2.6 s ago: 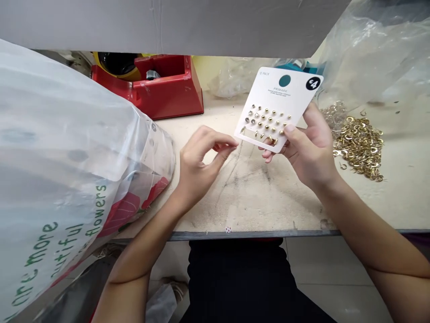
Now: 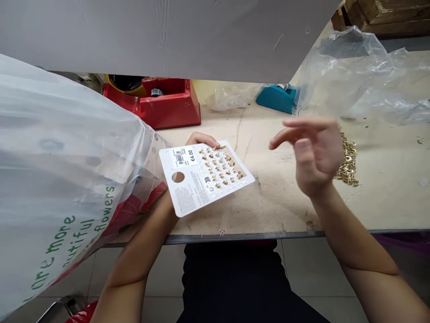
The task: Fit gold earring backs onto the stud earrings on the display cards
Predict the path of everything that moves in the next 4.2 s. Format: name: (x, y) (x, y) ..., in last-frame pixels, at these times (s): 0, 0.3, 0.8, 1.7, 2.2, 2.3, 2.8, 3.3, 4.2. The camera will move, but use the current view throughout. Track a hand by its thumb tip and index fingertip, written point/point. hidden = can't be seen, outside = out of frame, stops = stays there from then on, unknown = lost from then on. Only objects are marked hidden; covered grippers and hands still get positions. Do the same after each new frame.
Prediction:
white earring display card: (205, 176) (191, 165) (188, 156) (189, 154) (192, 161) (192, 161) (173, 154) (178, 155) (183, 156)
left hand: (205, 164)/(217, 149) (182, 150)/(202, 139) (190, 141)/(199, 136) (207, 143)/(202, 137) (191, 149)/(204, 136) (191, 152)/(205, 137) (183, 137)/(186, 129) (196, 140)/(188, 133) (188, 141)/(197, 134)
right hand: (291, 144)/(289, 125) (343, 102)/(348, 117) (267, 118)/(258, 108) (292, 155)/(286, 155) (278, 152)/(274, 151) (278, 153)/(275, 153) (279, 158)/(277, 154) (330, 156)/(331, 140) unknown

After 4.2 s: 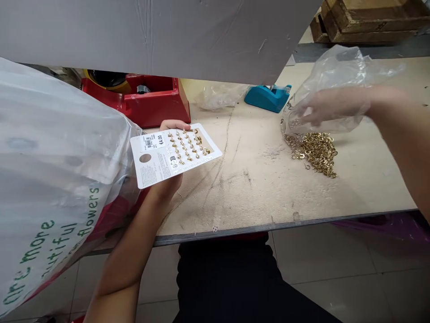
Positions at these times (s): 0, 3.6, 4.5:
left hand: (178, 139)/(187, 132) (183, 141)/(190, 133) (196, 143)/(193, 135)

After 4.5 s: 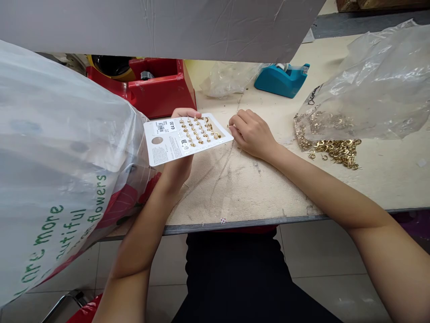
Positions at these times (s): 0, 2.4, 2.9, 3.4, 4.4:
white earring display card: (185, 138) (186, 137) (192, 143) (194, 149) (208, 166)
left hand: (202, 128)/(199, 121) (203, 127)/(200, 122) (201, 133)/(206, 126) (208, 150)/(210, 125) (217, 164)/(227, 141)
right hand: (231, 125)/(230, 127) outside (243, 147)/(241, 149) (247, 144)/(241, 146) (240, 136)/(244, 135)

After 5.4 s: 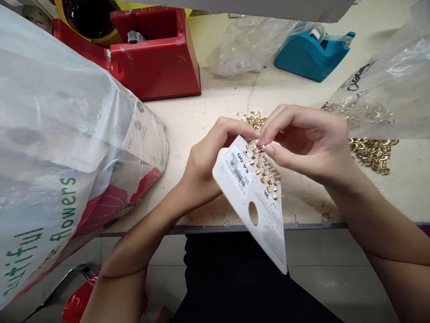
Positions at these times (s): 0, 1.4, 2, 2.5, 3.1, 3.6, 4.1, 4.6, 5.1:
white earring display card: (254, 191) (277, 186) (268, 188) (285, 179) (284, 185) (285, 186) (280, 183) (281, 185) (285, 190)
left hand: (267, 169)/(259, 149) (263, 165)/(258, 152) (268, 171)/(253, 157) (253, 150)/(255, 143) (247, 151)/(253, 155) (246, 152)/(244, 163) (248, 148)/(241, 159) (249, 150)/(243, 162) (256, 156)/(245, 170)
right hand: (261, 148)/(264, 150) (260, 154)/(269, 150) (258, 154)/(262, 157) (253, 154)/(263, 142) (254, 159)/(261, 145) (252, 161)/(260, 148) (249, 163)/(259, 148) stops

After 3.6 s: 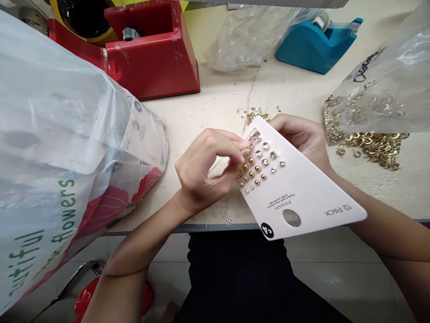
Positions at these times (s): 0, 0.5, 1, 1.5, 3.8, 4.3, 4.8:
white earring display card: (287, 185) (282, 181) (283, 184) (287, 189) (214, 150) (215, 175) (216, 175)
left hand: (246, 150)/(244, 162) (248, 146)/(240, 157) (249, 148)/(243, 160) (256, 154)/(245, 169) unknown
right hand: (252, 159)/(261, 146) (249, 161)/(259, 146) (249, 165)/(262, 148) (250, 164)/(263, 152) (255, 148)/(247, 114) (259, 159)/(244, 124) (261, 159)/(260, 126)

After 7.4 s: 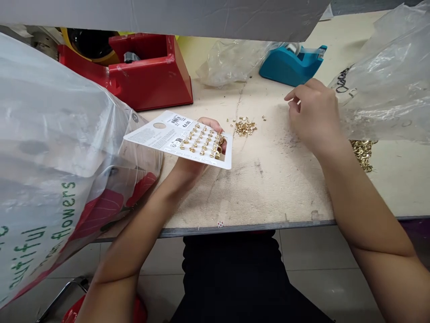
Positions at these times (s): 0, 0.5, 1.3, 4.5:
right hand: (295, 105)/(282, 100) (289, 125)/(284, 130) (274, 139)/(278, 143) (251, 165)/(253, 168)

